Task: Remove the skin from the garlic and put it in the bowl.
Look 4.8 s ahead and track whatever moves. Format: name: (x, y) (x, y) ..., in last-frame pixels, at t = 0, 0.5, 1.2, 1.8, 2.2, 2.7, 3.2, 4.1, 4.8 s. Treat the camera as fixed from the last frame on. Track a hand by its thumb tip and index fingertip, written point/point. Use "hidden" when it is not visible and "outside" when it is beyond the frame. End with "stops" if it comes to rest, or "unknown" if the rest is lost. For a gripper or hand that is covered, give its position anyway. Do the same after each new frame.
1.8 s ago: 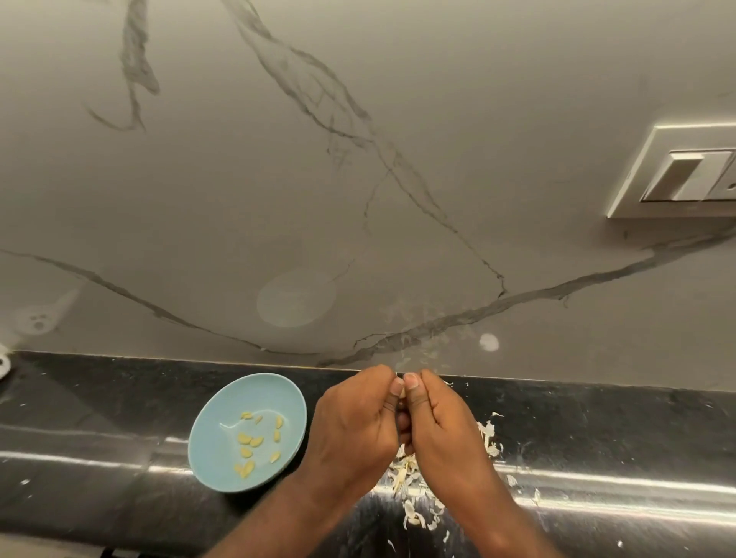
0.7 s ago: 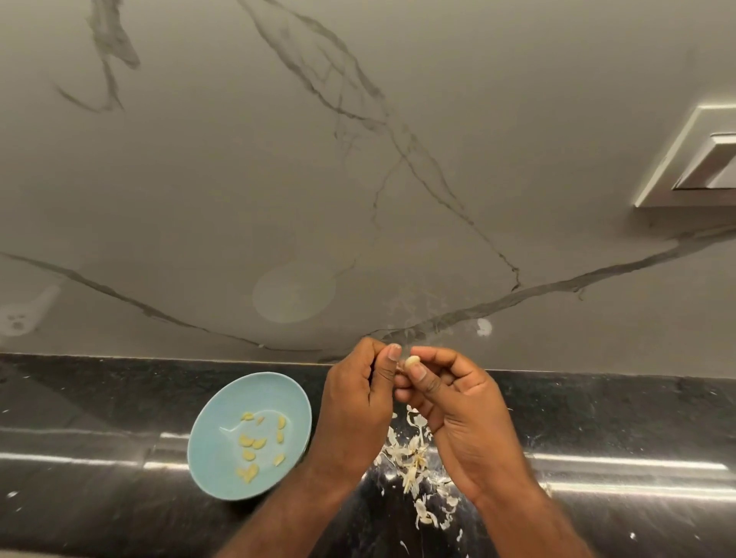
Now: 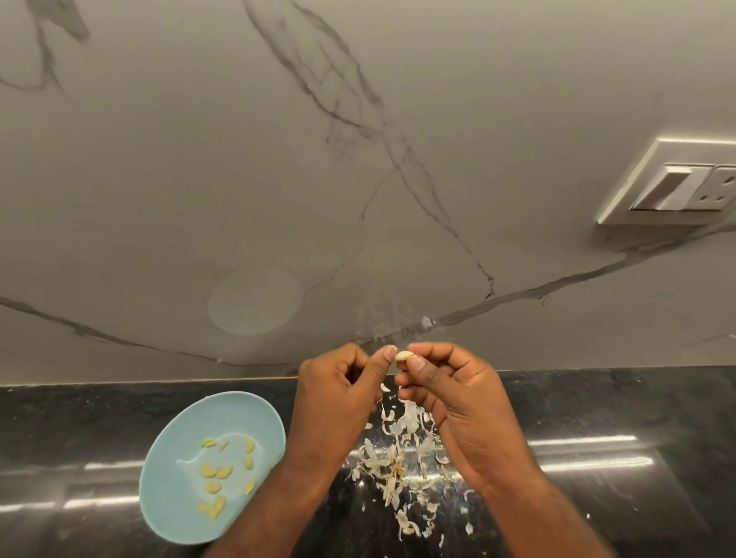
garlic clove: (404, 356) (392, 359) (401, 370) (402, 390) (396, 382) (393, 373) (398, 370) (389, 420) (407, 402)
left hand: (391, 349)/(381, 383) (385, 356)/(395, 352) (396, 362)/(383, 334) (399, 381)/(415, 365) (390, 373)/(398, 353) (388, 369)/(383, 345) (387, 386)/(392, 357) (386, 419)/(377, 448) (403, 409)/(415, 426)
right hand: (409, 365)/(406, 351) (394, 376)/(394, 360) (425, 362)/(422, 341) (404, 371)/(396, 362) (435, 335)/(427, 370) (397, 367)/(392, 376) (403, 368)/(401, 374) (393, 410)/(391, 441) (411, 404)/(404, 412)

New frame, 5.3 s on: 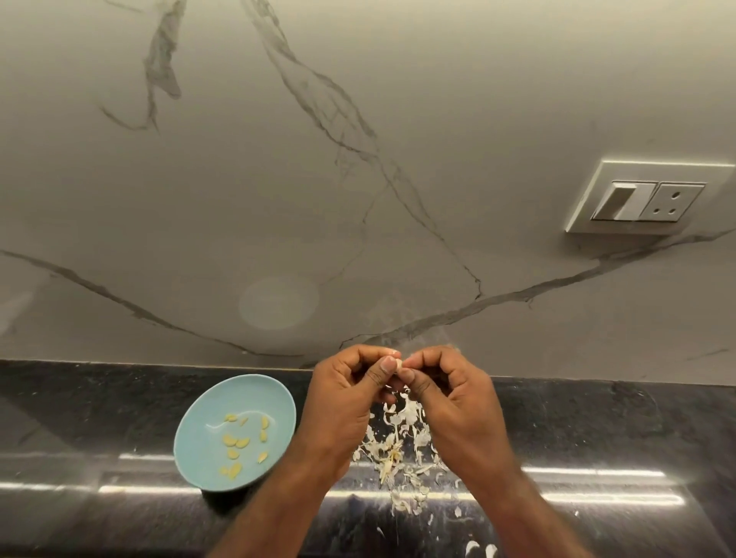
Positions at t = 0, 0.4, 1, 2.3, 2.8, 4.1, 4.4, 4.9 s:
garlic clove: (398, 362) (395, 359) (391, 361) (389, 365) (387, 375) (388, 374) (374, 379) (277, 422)
left hand: (393, 363)/(401, 360) (389, 358)/(394, 352) (386, 355)/(392, 355) (382, 364)/(384, 354) (380, 369)/(372, 340) (386, 344)/(383, 336) (362, 371)/(375, 374) (319, 451)/(328, 461)
right hand: (401, 370)/(400, 368) (434, 350)/(415, 360) (394, 367)/(393, 362) (403, 378)/(403, 351) (389, 379)/(388, 380) (394, 376)/(387, 374) (381, 380)/(376, 382) (276, 426)/(282, 424)

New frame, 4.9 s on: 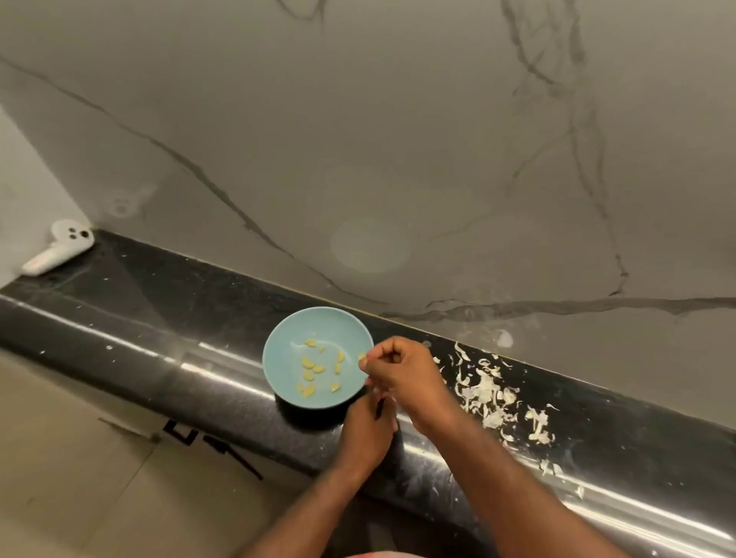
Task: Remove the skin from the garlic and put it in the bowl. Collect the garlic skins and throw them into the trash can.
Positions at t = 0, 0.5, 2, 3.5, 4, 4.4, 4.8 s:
pile of garlic skins: (488, 394) (488, 394) (505, 408) (496, 413) (498, 422) (494, 426) (523, 430)
left hand: (391, 400)/(399, 412) (400, 409)/(404, 406) (452, 405)/(453, 397) (423, 415)/(415, 395) (415, 419)/(430, 405) (432, 415)/(417, 383) (486, 434)/(484, 405)
right hand: (361, 366)/(367, 365) (440, 404)/(437, 395) (509, 431)/(487, 407) (459, 362)/(463, 342) (464, 385)/(454, 387) (448, 398)/(449, 400) (487, 377)/(486, 380)

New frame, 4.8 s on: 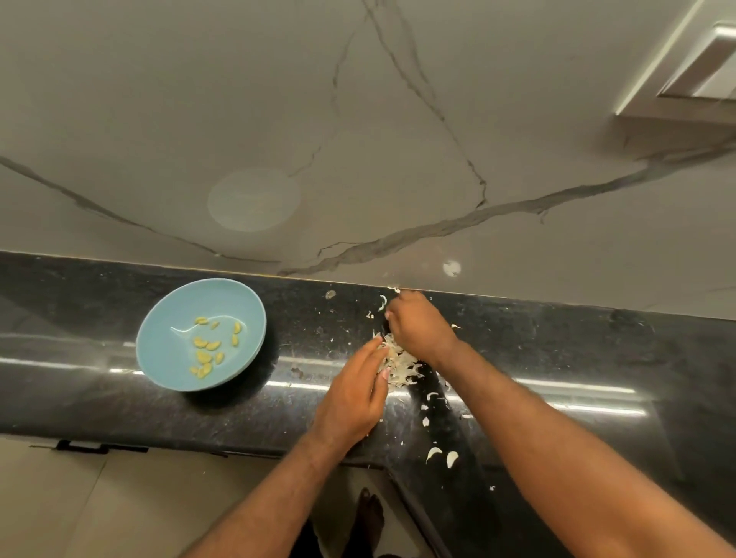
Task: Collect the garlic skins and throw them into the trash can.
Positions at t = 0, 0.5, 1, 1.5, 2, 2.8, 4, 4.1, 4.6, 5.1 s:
pile of garlic skins: (399, 360) (390, 364) (386, 371) (401, 359) (396, 366) (394, 369) (354, 337) (354, 335) (363, 361) (345, 340)
left hand: (386, 369)/(386, 341) (377, 374)/(363, 340) (336, 359)/(337, 339) (380, 371)/(382, 344) (377, 365)/(368, 336) (367, 362)/(367, 338) (331, 338)/(342, 322) (332, 339)/(343, 322) (329, 339)/(336, 319) (321, 338)/(320, 315)
right hand: (390, 313)/(393, 316) (387, 317)/(383, 318) (370, 316)/(361, 305) (427, 322)/(415, 318) (458, 360)/(464, 341) (452, 391)/(447, 379) (355, 342)/(364, 350) (357, 341)/(367, 350) (342, 409)/(375, 341) (329, 345)/(344, 323)

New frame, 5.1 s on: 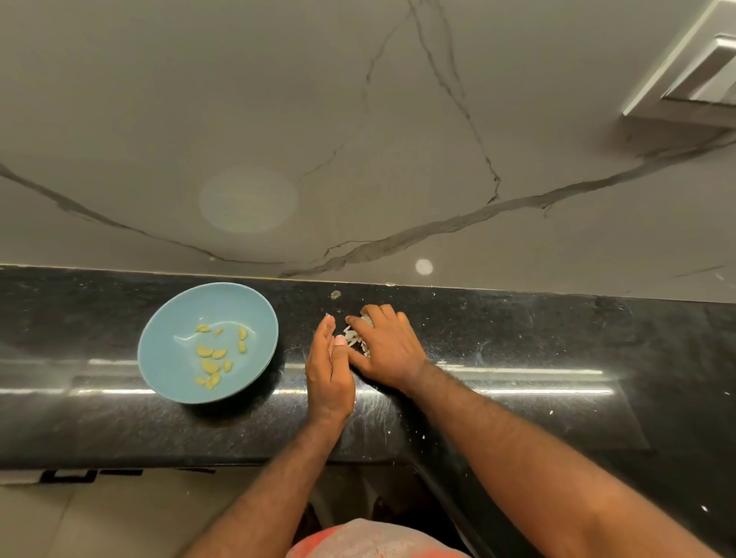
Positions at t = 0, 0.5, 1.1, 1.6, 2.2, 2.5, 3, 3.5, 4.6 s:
pile of garlic skins: (358, 339) (374, 344) (386, 355) (393, 367) (389, 364) (377, 367) (382, 375) (364, 371) (329, 378)
left hand: (338, 338)/(331, 315) (321, 333)/(329, 319) (377, 341)/(404, 339) (388, 351)/(407, 350) (390, 342)/(409, 346) (380, 346)/(411, 334) (376, 357)/(393, 353) (356, 353)/(384, 340) (321, 363)/(347, 349)
right hand: (342, 345)/(352, 322) (361, 332)/(377, 348) (370, 336)/(383, 363) (382, 352)/(382, 364) (369, 348)/(366, 350) (360, 344)/(365, 359) (367, 359)/(362, 360) (420, 307)/(392, 316) (401, 354)/(397, 358)

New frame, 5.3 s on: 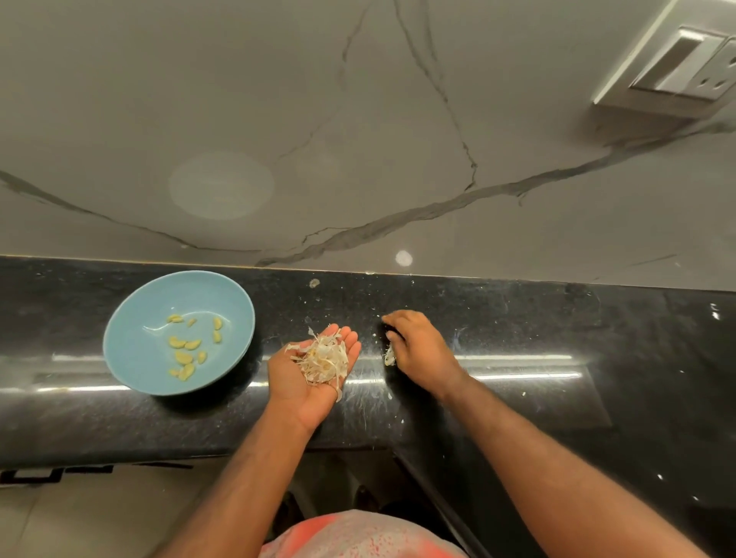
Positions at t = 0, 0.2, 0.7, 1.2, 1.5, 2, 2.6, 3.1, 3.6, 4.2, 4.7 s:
pile of garlic skins: (323, 359) (318, 355) (322, 359) (334, 367) (337, 371) (349, 374) (355, 387) (359, 393) (358, 383) (369, 482) (372, 489)
left hand: (316, 344)/(341, 330) (311, 341)/(337, 326) (315, 346)/(340, 333) (328, 354)/(353, 342) (329, 358)/(355, 347) (341, 358)/(367, 353) (356, 363)/(367, 360) (363, 369)/(377, 369) (353, 367)/(376, 357) (371, 458)/(397, 457) (372, 467)/(398, 476)
right hand: (390, 331)/(384, 318) (349, 348)/(349, 342) (400, 344)/(389, 337) (403, 358)/(387, 350) (399, 363)/(391, 362) (401, 328)/(392, 324) (370, 378)/(351, 379) (368, 379)/(346, 370) (398, 359)/(395, 357) (402, 335)/(389, 323) (403, 436)/(376, 419)

